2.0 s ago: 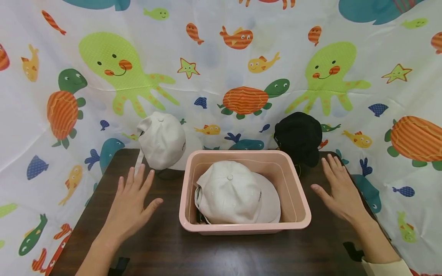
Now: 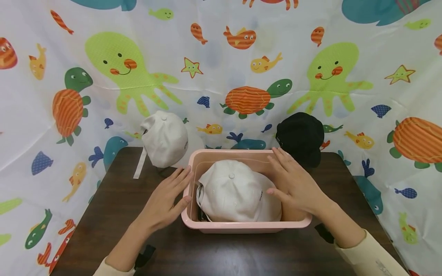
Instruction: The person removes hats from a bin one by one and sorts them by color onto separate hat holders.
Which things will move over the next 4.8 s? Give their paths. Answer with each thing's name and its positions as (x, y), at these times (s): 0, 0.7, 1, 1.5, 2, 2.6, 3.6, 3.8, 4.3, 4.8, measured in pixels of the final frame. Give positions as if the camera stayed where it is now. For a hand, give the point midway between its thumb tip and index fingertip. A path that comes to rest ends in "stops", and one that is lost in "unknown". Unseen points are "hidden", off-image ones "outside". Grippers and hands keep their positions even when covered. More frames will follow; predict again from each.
white baseball cap: (233, 192) (233, 192) (233, 192) (233, 192) (233, 193) (233, 193) (240, 185) (242, 181) (242, 170) (241, 157)
right hand: (264, 173) (247, 181) (245, 182) (241, 186) (243, 187) (245, 186) (257, 168) (259, 164) (258, 152) (256, 139)

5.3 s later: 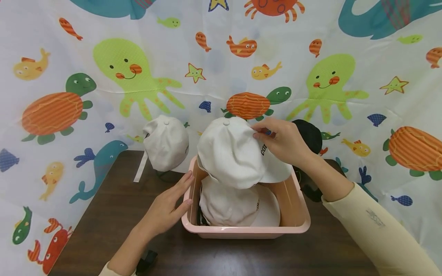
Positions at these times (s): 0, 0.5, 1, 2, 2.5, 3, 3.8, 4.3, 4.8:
white baseball cap: (236, 153) (228, 141) (219, 130) (188, 115) (173, 119) (168, 130) (167, 137) (165, 142) (165, 144)
right hand: (250, 134) (242, 122) (232, 111) (204, 96) (186, 101) (176, 111) (175, 118) (174, 124) (176, 130)

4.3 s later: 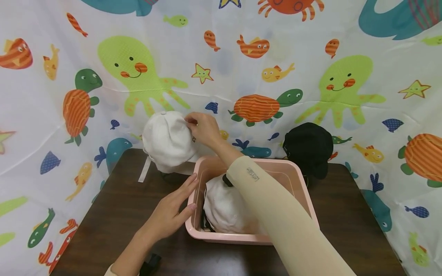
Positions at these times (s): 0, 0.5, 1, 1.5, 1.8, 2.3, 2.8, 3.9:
right hand: (181, 121) (182, 127) (184, 125) (192, 119) (201, 121) (226, 126) (239, 144) (252, 196)

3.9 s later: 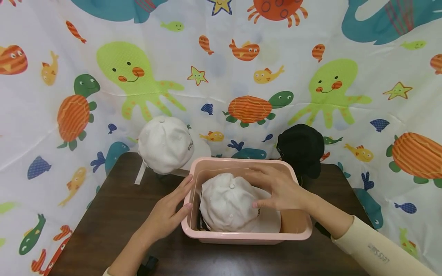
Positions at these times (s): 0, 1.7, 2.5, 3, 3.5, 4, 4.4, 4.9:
white baseball cap: (233, 203) (233, 202) (237, 203) (239, 201) (242, 195) (240, 184) (236, 171) (230, 159)
right hand: (244, 191) (247, 198) (251, 191) (254, 185) (259, 177) (261, 167) (259, 155) (254, 142)

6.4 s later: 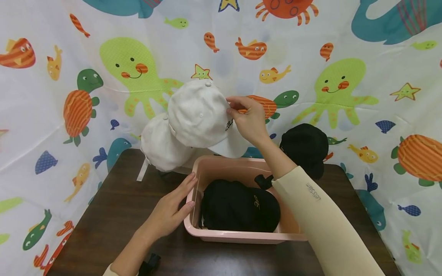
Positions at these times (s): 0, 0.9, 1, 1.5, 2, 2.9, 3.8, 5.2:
white baseball cap: (203, 116) (183, 115) (181, 114) (173, 117) (173, 125) (170, 135) stops
right hand: (223, 104) (198, 102) (196, 101) (188, 104) (187, 108) (183, 120) (187, 127) (219, 117)

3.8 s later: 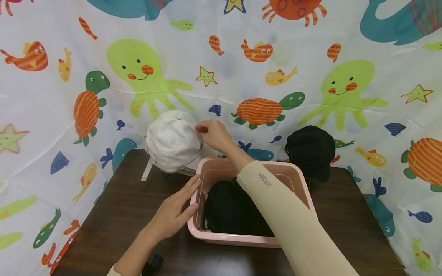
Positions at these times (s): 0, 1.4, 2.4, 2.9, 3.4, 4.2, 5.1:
right hand: (191, 131) (224, 122) (248, 148) (252, 167) (253, 179) (242, 196) (238, 202)

